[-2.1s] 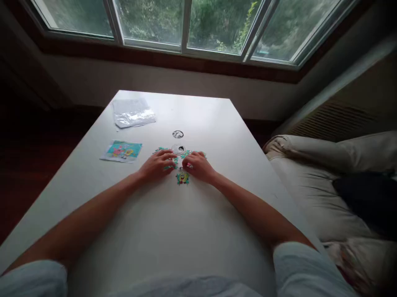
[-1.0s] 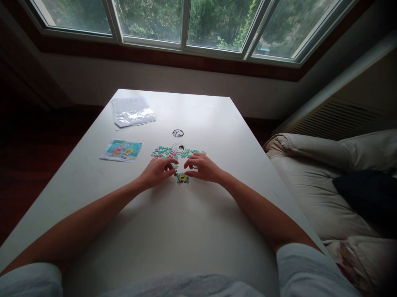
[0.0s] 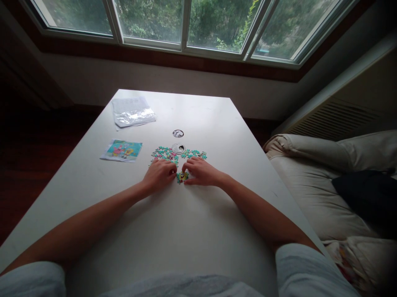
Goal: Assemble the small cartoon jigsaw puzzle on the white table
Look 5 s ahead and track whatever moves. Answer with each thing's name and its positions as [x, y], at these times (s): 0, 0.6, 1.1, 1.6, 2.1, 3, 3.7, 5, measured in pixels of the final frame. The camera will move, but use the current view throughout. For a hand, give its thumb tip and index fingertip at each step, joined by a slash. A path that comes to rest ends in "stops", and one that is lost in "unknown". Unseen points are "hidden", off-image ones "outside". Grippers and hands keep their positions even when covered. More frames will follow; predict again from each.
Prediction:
right hand: [186, 184]/[184, 174] [185, 181]/[185, 173] [184, 181]/[184, 172] [183, 180]/[184, 172] [183, 180]/[183, 172] [183, 180]/[183, 172] [202, 154]/[202, 154] [200, 157]/[201, 156]

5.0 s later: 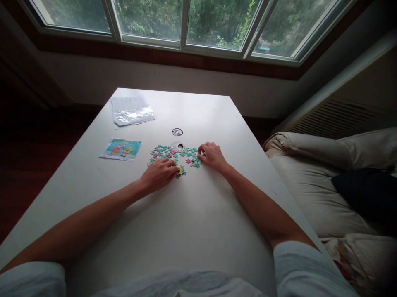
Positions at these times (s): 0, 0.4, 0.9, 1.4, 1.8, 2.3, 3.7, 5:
small teal and dark jigsaw piece: [200, 154] [195, 150] [184, 168] [179, 179] stops
right hand: [199, 155]/[199, 153] [197, 156]/[193, 150] [187, 171]/[182, 167] [183, 176]/[182, 177] [182, 182]/[181, 179] [181, 179]/[181, 176] [180, 179]/[179, 176] [179, 180]/[178, 179]

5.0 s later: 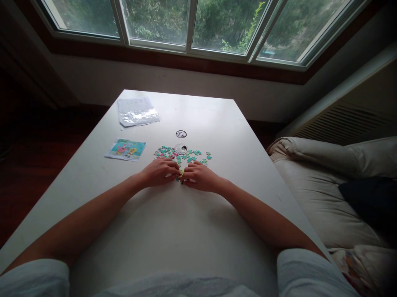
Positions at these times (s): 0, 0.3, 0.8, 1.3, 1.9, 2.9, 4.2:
left hand: [177, 175]/[180, 177] [176, 169]/[179, 169] [163, 157]/[172, 155] [166, 160]/[176, 160] [169, 162]/[177, 162] [170, 163]/[180, 162] [172, 163]/[177, 164]
right hand: [184, 182]/[182, 182] [187, 172]/[187, 174] [190, 168]/[191, 170] [190, 169]/[190, 172] [189, 169]/[190, 172] [187, 172]/[181, 166] [200, 153]/[194, 153]

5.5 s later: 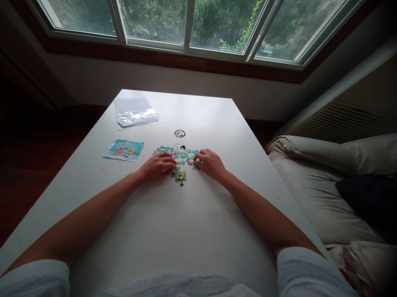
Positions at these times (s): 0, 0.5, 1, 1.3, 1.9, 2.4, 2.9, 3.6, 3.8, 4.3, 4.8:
small teal and dark jigsaw piece: [196, 162] [195, 161] [182, 175] [178, 182] stops
left hand: [174, 169]/[177, 171] [174, 169]/[177, 171] [171, 166]/[175, 168] [171, 167]/[175, 168] [174, 170]/[175, 172] [175, 195]/[179, 191] [174, 198]/[178, 191] [174, 197]/[179, 190] [174, 196]/[180, 186] [175, 197]/[180, 188] [175, 196]/[179, 189]
right hand: [194, 162]/[196, 162] [194, 163]/[194, 161] [184, 177]/[183, 177] [181, 182]/[179, 183] [184, 173]/[183, 175] [182, 177]/[181, 173] stops

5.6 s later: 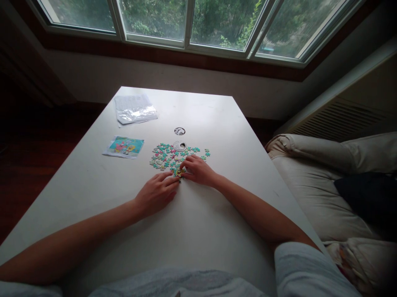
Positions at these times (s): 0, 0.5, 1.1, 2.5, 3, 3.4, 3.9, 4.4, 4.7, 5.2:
small teal jigsaw piece: hidden hidden [153, 160] [153, 160] [152, 158] [152, 159] [160, 157] [174, 163] [175, 164] [179, 164]
left hand: [173, 191]/[181, 185] [173, 198]/[181, 184] [179, 206]/[186, 180] [151, 157]/[157, 156] [152, 159]/[154, 156] [152, 160]/[152, 159] [157, 159]/[161, 157] [172, 166]/[171, 165] [172, 166]/[170, 167] [177, 189]/[182, 185]
right hand: [182, 175]/[182, 171] [182, 173]/[182, 170] [202, 148]/[200, 150] [193, 157]/[192, 159] [193, 157]/[192, 159] [193, 157]/[192, 159] [189, 159]/[188, 162] [177, 168]/[178, 169] [178, 166]/[179, 168] [182, 164]/[183, 165]

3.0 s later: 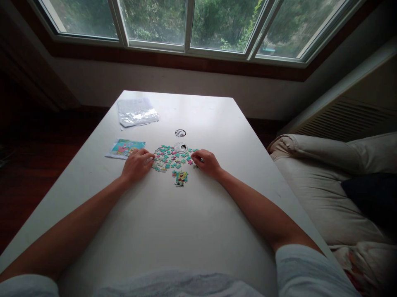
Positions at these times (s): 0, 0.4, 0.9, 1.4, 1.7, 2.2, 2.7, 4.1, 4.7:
small teal jigsaw piece: [153, 160] [153, 161] [160, 158] [174, 165] [175, 166] [179, 165] [180, 172] stops
left hand: [153, 160]/[155, 157] [153, 162]/[153, 160] [158, 160]/[162, 159] [173, 167]/[171, 166] [172, 168]/[171, 168] [177, 190]/[183, 186] [180, 196]/[186, 191] [167, 177]/[171, 174] [157, 171]/[159, 172]
right hand: [193, 158]/[192, 160] [193, 158]/[192, 160] [189, 161]/[188, 163] [177, 169]/[178, 170] [178, 167]/[179, 169] [183, 165]/[183, 166] [181, 170]/[183, 172] [186, 164]/[187, 166] [186, 164]/[188, 166]

